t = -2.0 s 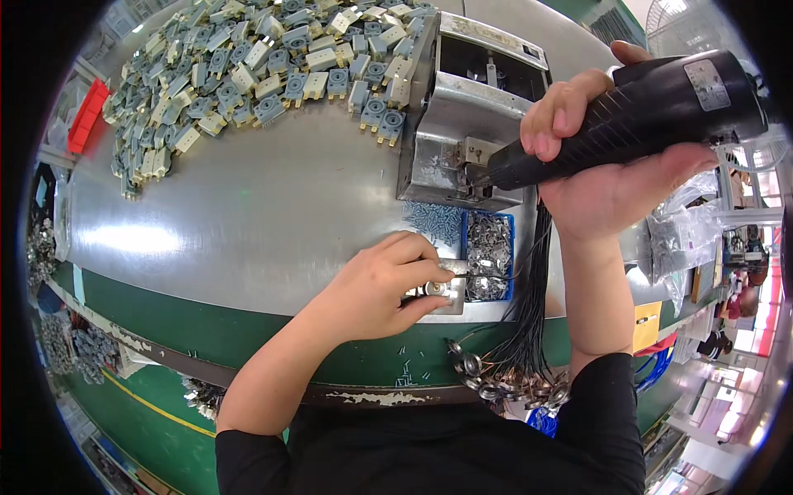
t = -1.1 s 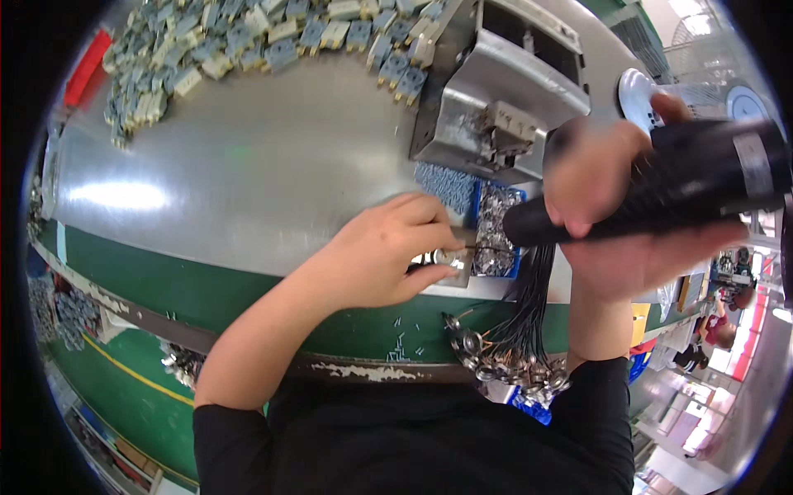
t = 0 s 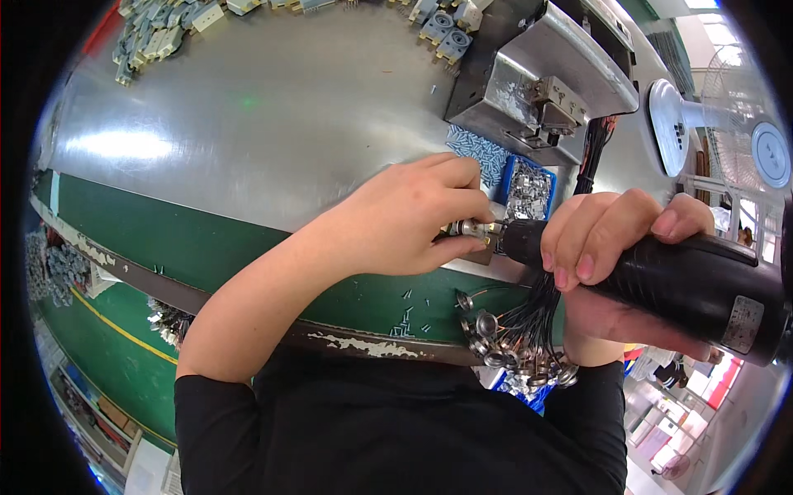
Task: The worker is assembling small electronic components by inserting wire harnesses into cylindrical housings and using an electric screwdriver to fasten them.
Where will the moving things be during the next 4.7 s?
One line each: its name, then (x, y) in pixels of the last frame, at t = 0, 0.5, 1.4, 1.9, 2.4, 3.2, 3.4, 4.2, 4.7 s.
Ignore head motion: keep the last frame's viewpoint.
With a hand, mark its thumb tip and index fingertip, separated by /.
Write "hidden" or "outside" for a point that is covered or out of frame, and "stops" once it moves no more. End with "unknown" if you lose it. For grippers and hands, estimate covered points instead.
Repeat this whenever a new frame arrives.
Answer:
black electric screwdriver: (657, 275) (646, 283) (712, 126) (711, 119) (701, 177) (629, 235) (627, 252) (665, 246) (621, 189)
thermostat switch with metal capsule and lead: (473, 230) (471, 228) (459, 229) (456, 228) (462, 229) (460, 229) (466, 226) (466, 219) (492, 255)
left hand: (472, 247)/(482, 221) (474, 244)/(481, 221) (461, 249)/(478, 222) (462, 251)/(482, 222) (468, 247)/(486, 219) (467, 248)/(461, 225) (474, 247)/(463, 224) (469, 245)/(478, 218) (481, 276)/(490, 250)
right hand: (690, 399)/(678, 217) (677, 397)/(676, 214) (778, 211)/(694, 47) (780, 198)/(673, 36) (785, 270)/(705, 60) (720, 370)/(636, 88) (680, 404)/(641, 172) (737, 399)/(737, 84) (671, 228)/(618, 110)

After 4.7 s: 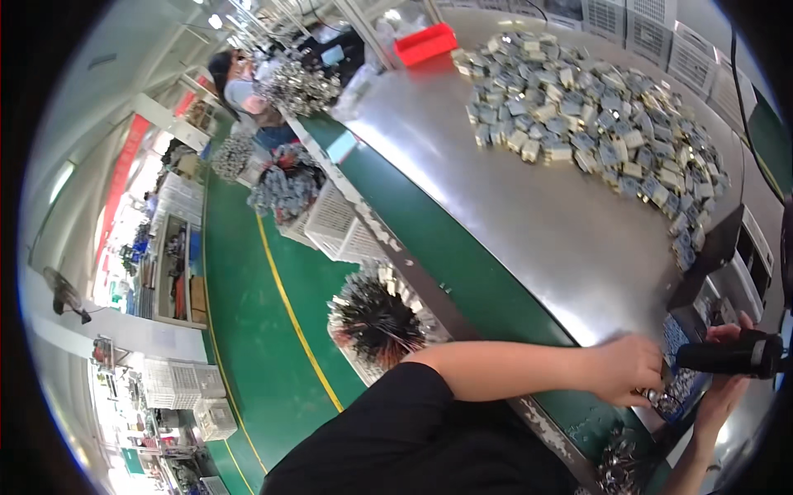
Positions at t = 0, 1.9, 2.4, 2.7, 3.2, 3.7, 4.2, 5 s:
black electric screwdriver: (731, 356) (765, 333) stops
thermostat switch with metal capsule and lead: (652, 396) hidden (626, 414) (621, 406) (620, 357) (669, 310) (746, 389) (746, 389)
bundle of black leads with metal capsules: (619, 460) (619, 460) (619, 460) (645, 421) (666, 409) (684, 465) (679, 479) (672, 402)
left hand: (638, 409)/(653, 392) (613, 442)/(621, 426) (650, 420)/(687, 358) (647, 436)/(682, 372) (686, 404)/(692, 407) (681, 379)/(713, 422) outside (675, 448)/(664, 453)

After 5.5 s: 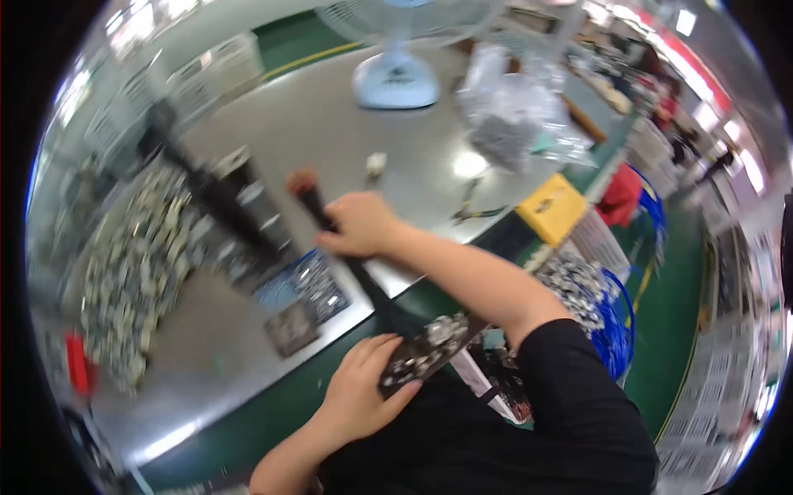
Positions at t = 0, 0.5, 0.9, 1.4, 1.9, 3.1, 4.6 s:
round metal capsule with black lead: hidden hidden (369, 373) (383, 363) (309, 377) hidden (279, 358)
left hand: (414, 386)/(398, 341) (393, 382)/(375, 352) (381, 381)/(365, 363) (389, 382)/(371, 346) (321, 361)/(313, 352) (244, 362)/(237, 349) (287, 371)/(290, 340)
right hand: (321, 244)/(343, 226) (363, 282)/(382, 281) (371, 262)/(386, 264) (359, 306)/(368, 302) (348, 311)/(366, 300) (275, 351)/(269, 344) (287, 344)/(284, 339)

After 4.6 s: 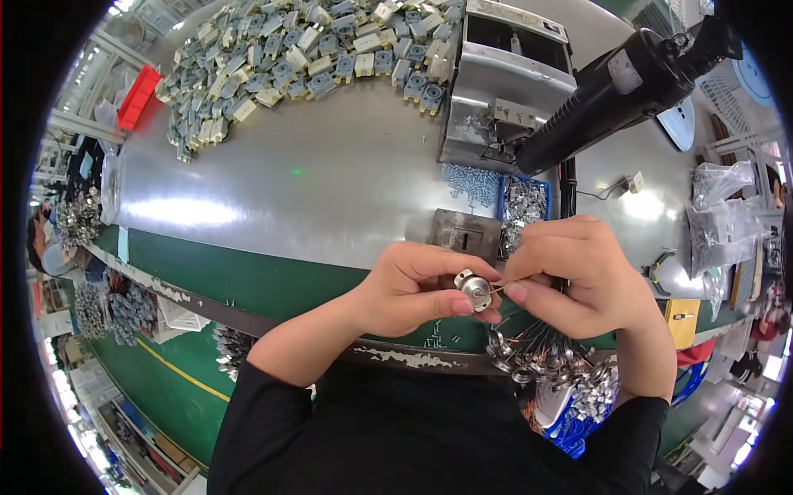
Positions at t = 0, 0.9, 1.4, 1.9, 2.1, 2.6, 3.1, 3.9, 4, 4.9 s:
round metal capsule with black lead: (475, 292) (455, 297) (431, 258) (452, 265) (429, 279) (488, 249) (472, 249) (463, 267) (461, 271) (471, 272)
left hand: (466, 309)/(496, 277) (471, 336)/(442, 287) (413, 241)/(411, 242) (448, 256)/(461, 246) (391, 243)/(448, 261) (494, 259)/(490, 236) (469, 263)/(482, 241) (452, 279)/(460, 295) (442, 285)/(440, 278) (257, 162)/(256, 151)
right hand: (513, 295)/(515, 288) (494, 308)/(506, 303) (477, 298)/(479, 268) (501, 297)/(475, 268) (491, 294)/(460, 272) (529, 273)/(495, 236) (502, 258)/(464, 232) (498, 265)/(468, 247) (499, 283)/(477, 256) (539, 242)/(547, 239)

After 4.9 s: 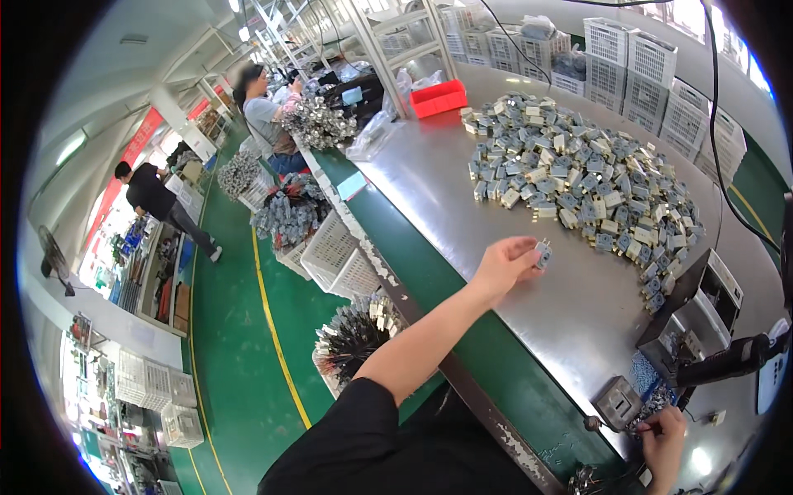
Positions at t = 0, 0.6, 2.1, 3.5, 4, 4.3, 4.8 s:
round metal capsule with black lead: (593, 423) (624, 425) (646, 441) (677, 410) (659, 400) (653, 397) (637, 396)
gray switch housing with brass terminals: (543, 254) (555, 310) hidden hidden hidden hidden (621, 399)
left hand: (535, 253)/(533, 243) (543, 314)/(563, 284) (632, 305)/(636, 302) (622, 414)/(627, 403) (618, 414)/(623, 404) (616, 415)/(627, 402) (622, 414)/(643, 386)
right hand: (645, 427)/(651, 427) (659, 410)/(664, 417) (660, 419)/(665, 412) (682, 432)/(682, 414) (670, 422)/(667, 411) (668, 408)/(669, 395) (651, 408)/(649, 401)

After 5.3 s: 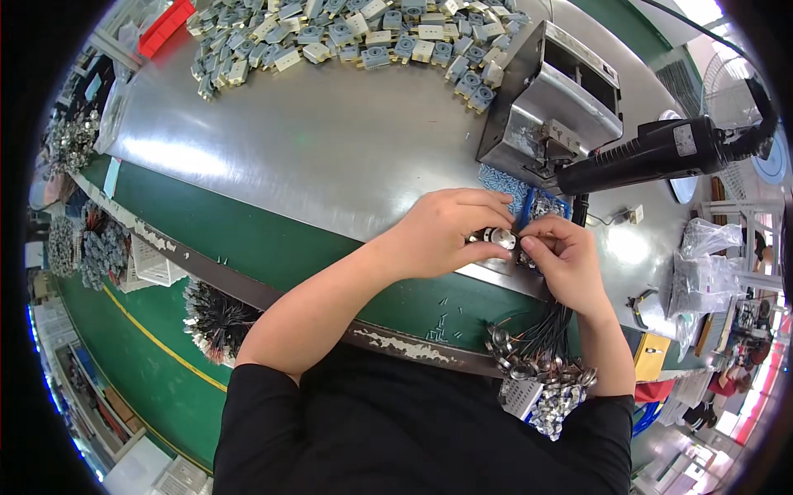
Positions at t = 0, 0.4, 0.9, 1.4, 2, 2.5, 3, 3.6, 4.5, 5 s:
black electric screwdriver: (642, 156) (642, 156) (642, 156) (642, 156) (642, 156) (642, 156) (642, 156) (645, 139) (665, 118) (644, 206)
right hand: (525, 241)/(521, 237) (519, 245)/(522, 244) (521, 248)/(520, 242) (532, 243)/(524, 232) (532, 237)/(528, 223) (519, 240)/(510, 208) (530, 240)/(533, 203) (715, 173)/(612, 88) (729, 158)/(642, 68) (734, 259)/(640, 102)

